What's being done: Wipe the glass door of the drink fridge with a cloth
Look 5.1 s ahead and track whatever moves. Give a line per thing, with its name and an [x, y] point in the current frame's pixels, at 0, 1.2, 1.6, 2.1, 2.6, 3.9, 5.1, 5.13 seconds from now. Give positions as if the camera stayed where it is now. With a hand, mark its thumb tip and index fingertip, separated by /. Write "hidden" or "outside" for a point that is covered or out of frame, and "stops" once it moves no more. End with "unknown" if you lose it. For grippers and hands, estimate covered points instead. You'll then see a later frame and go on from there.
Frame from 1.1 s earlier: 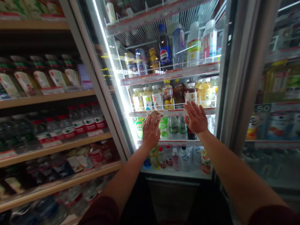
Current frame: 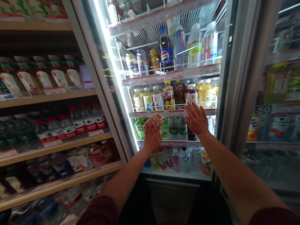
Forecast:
patterned beige cleaning cloth: [156, 121] [158, 122] [157, 118] [159, 120] [156, 120] [150, 119] [152, 120] [152, 120]
left hand: [160, 133]/[163, 122] [161, 133]/[165, 123] [162, 130]/[163, 119] [162, 131]/[165, 122] [160, 131]/[162, 121] [154, 129]/[157, 120] [156, 130]/[159, 122] [156, 130]/[158, 121]

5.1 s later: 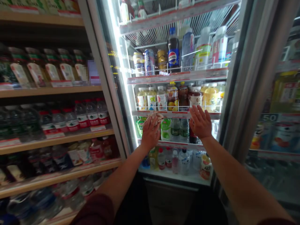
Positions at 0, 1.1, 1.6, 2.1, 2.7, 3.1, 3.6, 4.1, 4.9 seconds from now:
patterned beige cleaning cloth: [155, 119] [153, 118] [157, 115] [169, 116] [169, 124] [179, 117] [177, 125] [175, 125] [170, 123]
left hand: [158, 130]/[161, 122] [156, 129]/[160, 120] [160, 127]/[164, 119] [175, 129]/[178, 116] [150, 106]/[149, 95] [149, 110]/[146, 100] stops
right hand: [191, 118]/[190, 108] [191, 119]/[190, 108] [193, 119]/[190, 108] [174, 119]/[171, 105] [175, 125]/[168, 121] [186, 119]/[178, 114] [183, 127]/[176, 120] [180, 125]/[171, 121] [178, 124]/[169, 116]

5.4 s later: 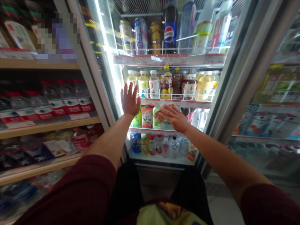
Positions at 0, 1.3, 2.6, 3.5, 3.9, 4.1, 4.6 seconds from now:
patterned beige cleaning cloth: [160, 116] [157, 114] [179, 118] [188, 114] [181, 125] [183, 119] [174, 114]
right hand: [167, 116]/[157, 112] [165, 116]/[156, 110] [187, 122]/[180, 115] [194, 119]/[190, 110] [190, 128]/[182, 121] [191, 123]/[186, 115] [182, 119]/[177, 110]

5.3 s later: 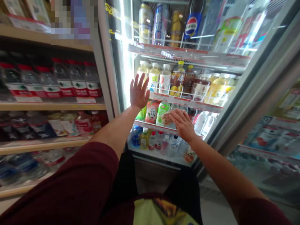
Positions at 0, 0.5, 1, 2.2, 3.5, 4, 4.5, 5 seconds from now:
patterned beige cleaning cloth: [169, 117] [169, 113] [171, 108] [173, 110] [179, 105] [179, 100] [180, 97] [184, 87]
right hand: [176, 121]/[168, 114] [175, 117]/[169, 109] [178, 114]/[172, 105] [180, 114]/[175, 106] [187, 111]/[182, 101] [187, 106]/[181, 96] [187, 103]/[182, 91] [192, 94]/[188, 80]

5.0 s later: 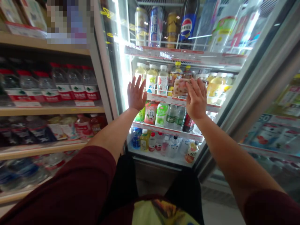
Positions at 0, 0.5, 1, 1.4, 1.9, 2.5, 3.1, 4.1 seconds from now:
patterned beige cleaning cloth: [181, 88] [175, 102] [176, 100] [179, 102] [180, 104] [178, 106] [179, 104] [181, 103]
right hand: [189, 94]/[184, 80] [183, 108]/[176, 98] [185, 107]/[179, 96] [187, 108]/[182, 97] [187, 109]/[183, 99] [186, 109]/[180, 99] [186, 109]/[181, 100] [189, 109]/[183, 99]

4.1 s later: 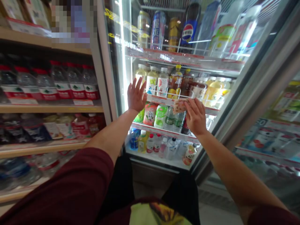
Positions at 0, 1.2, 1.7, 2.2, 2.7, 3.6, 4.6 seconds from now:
patterned beige cleaning cloth: [180, 106] [188, 95] [175, 96] [155, 104] [149, 102] [158, 118] [156, 123]
left hand: [146, 94]/[146, 82] [145, 95]/[146, 82] [144, 94]/[145, 83] [145, 94]/[145, 83] [166, 120]/[166, 105] [164, 130]/[167, 120] [161, 133]/[163, 123]
right hand: [188, 111]/[183, 101] [193, 105]/[191, 92] [182, 104]/[177, 92] [163, 107]/[156, 99] [155, 108]/[151, 97] [182, 115]/[181, 104] [182, 115]/[181, 104]

